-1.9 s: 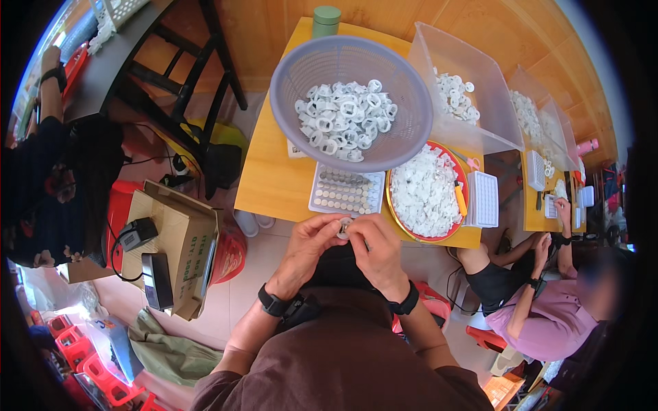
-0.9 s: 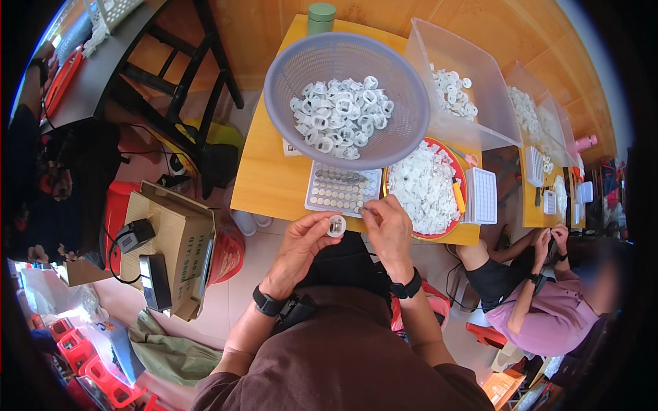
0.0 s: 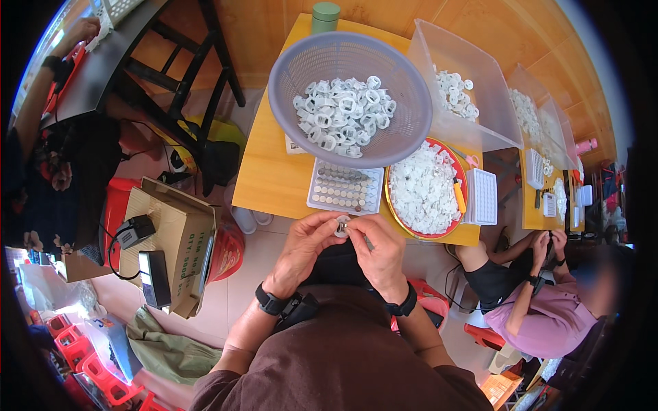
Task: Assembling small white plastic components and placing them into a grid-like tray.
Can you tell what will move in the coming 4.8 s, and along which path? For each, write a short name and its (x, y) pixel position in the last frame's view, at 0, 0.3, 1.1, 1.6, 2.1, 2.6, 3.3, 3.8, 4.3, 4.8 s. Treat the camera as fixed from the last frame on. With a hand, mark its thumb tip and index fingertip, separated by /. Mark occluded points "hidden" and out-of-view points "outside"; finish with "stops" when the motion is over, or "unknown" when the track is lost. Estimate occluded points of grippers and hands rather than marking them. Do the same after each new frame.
round white plastic housing: (341, 226) (344, 227) (344, 229) (347, 226) (350, 231) (349, 229) (348, 226) (352, 231) (352, 230) (361, 234)
small white plastic cover: hidden hidden hidden hidden hidden hidden hidden hidden (435, 209) (403, 218)
right hand: (353, 228)/(355, 224) (354, 229)/(357, 223) (351, 230)/(352, 224) (354, 228)/(354, 223) (353, 227)/(357, 222) (351, 227)/(360, 217) (433, 216)/(434, 207) (429, 223)/(431, 210) (435, 212)/(436, 199) (410, 219)/(405, 215)

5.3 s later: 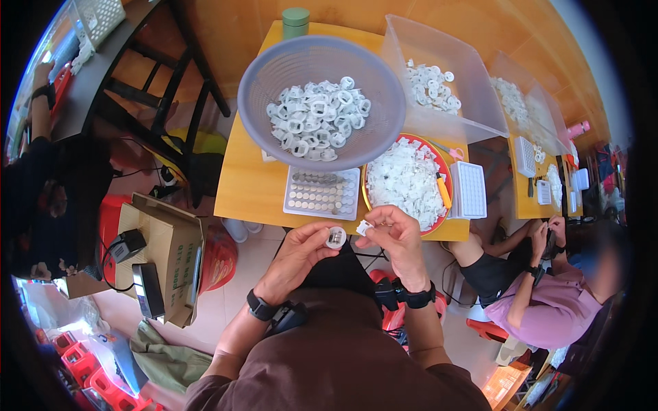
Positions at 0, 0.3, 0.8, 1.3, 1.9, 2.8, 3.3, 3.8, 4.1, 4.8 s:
small white plastic cover: (364, 227) (345, 240) (335, 248) (335, 249) (335, 250) (334, 240) (335, 238) (333, 239) (329, 234) hidden
right hand: (372, 228)/(367, 219) (354, 240)/(349, 229) (344, 244)/(339, 238) (344, 244)/(339, 240) (341, 243)/(338, 236) (341, 236)/(343, 232) (340, 236)/(344, 233) (333, 237)/(338, 236) (336, 236)/(337, 228) (341, 234)/(340, 227)

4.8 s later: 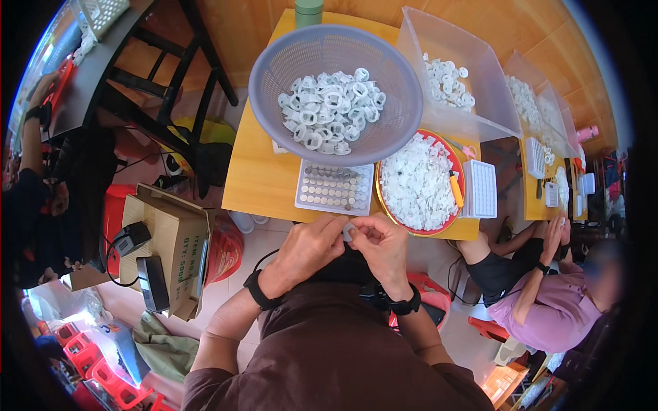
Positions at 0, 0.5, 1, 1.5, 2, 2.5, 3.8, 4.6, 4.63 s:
round white plastic housing: (349, 232) (348, 231) (331, 225) (330, 216) (385, 181) hidden hidden hidden hidden
round white plastic housing: hidden hidden hidden hidden hidden (366, 115) (346, 137) (329, 212) (330, 213)
left hand: (335, 236)/(348, 217) (336, 238)/(343, 222) (325, 227)/(330, 216) (323, 218)/(328, 206) (327, 215)/(330, 195) (312, 219)/(318, 209) (303, 219)/(310, 211) (323, 210)/(323, 205) (325, 211)/(325, 205)
right hand: (352, 231)/(352, 223) (351, 233)/(352, 223) (339, 230)/(340, 221) (340, 222)/(340, 211) (397, 183)/(397, 175) (377, 123)/(372, 114) (355, 132)/(345, 136) (340, 221)/(343, 213) (339, 222)/(342, 213)

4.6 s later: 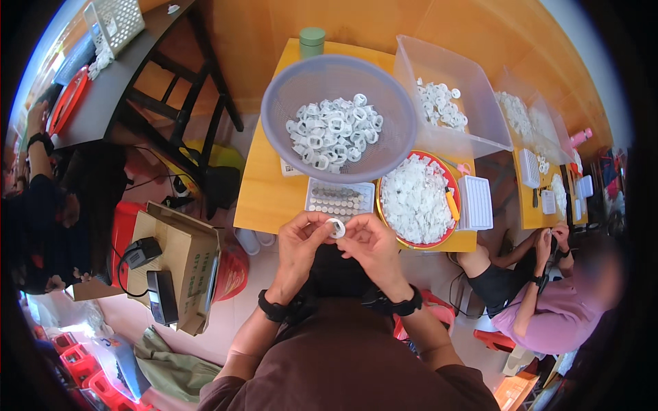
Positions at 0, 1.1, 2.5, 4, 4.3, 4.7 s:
round white plastic housing: (335, 228) (337, 270) (327, 247) (330, 245) stops
left hand: (330, 226)/(330, 221) (334, 259)/(345, 254) (316, 238)/(331, 237) stops
right hand: (344, 236)/(346, 228) (344, 261)/(347, 257) (352, 232)/(356, 228) (358, 217)/(357, 211) stops

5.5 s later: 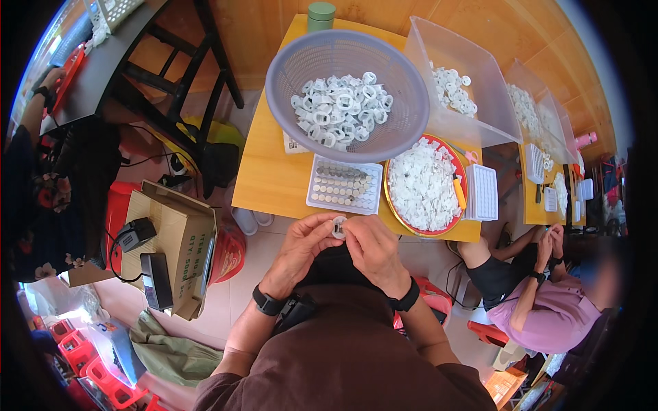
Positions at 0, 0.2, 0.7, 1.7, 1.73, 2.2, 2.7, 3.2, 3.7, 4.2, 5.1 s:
round white plastic housing: (339, 227) (338, 228) (341, 226) (350, 227) (351, 226) (346, 228) (349, 232) (349, 235) (368, 238) (364, 235) (311, 245)
small white plastic cover: hidden hidden hidden hidden hidden hidden (426, 196) (423, 200) (403, 210) (384, 232) (356, 278)
left hand: (330, 223)/(340, 215) (330, 224)/(341, 217) (333, 221)/(344, 215) (342, 222)/(351, 217) (342, 223)/(352, 217) (335, 222)/(345, 217) (337, 225)/(348, 220) (337, 227)/(349, 223) (358, 230)/(370, 227) (354, 225)/(366, 222) (297, 237)/(314, 234)
right hand: (353, 233)/(348, 221) (350, 235)/(346, 224) (352, 228)/(353, 221) (354, 225)/(361, 215) (356, 224)/(363, 214) (424, 209)/(429, 197) (431, 198)/(431, 190) (427, 199)/(426, 193) (412, 216)/(411, 210) (391, 232)/(390, 223) (361, 267)/(359, 263)

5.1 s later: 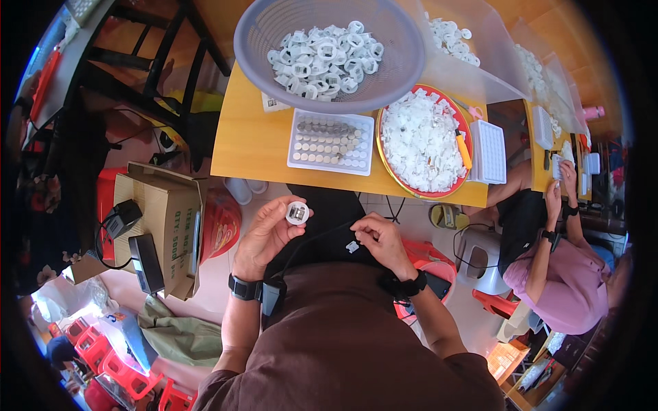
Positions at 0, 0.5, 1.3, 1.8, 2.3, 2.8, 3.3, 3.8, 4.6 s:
round white plastic housing: (297, 213) (314, 216) (319, 185) (326, 175) (334, 179) (337, 189) (339, 184) stops
small white plastic cover: (352, 247) (361, 229) (382, 184) (349, 165) (345, 179) (339, 192) (339, 188) (344, 183) (344, 186)
left hand: (280, 204)/(300, 200) (296, 204)/(318, 201) (301, 172)/(324, 171) (310, 163)/(333, 161) (321, 166)/(340, 164) (328, 172)/(345, 171) (328, 171)/(346, 168) (337, 178)/(348, 169) (343, 186)/(349, 174)
right hand: (357, 234)/(355, 229) (353, 255)/(356, 250) (388, 187)/(383, 179) (365, 169)/(362, 155) (354, 181)/(348, 169) (350, 188)/(343, 178) (351, 189)/(348, 179) (354, 189)/(357, 176) (350, 189)/(356, 183)

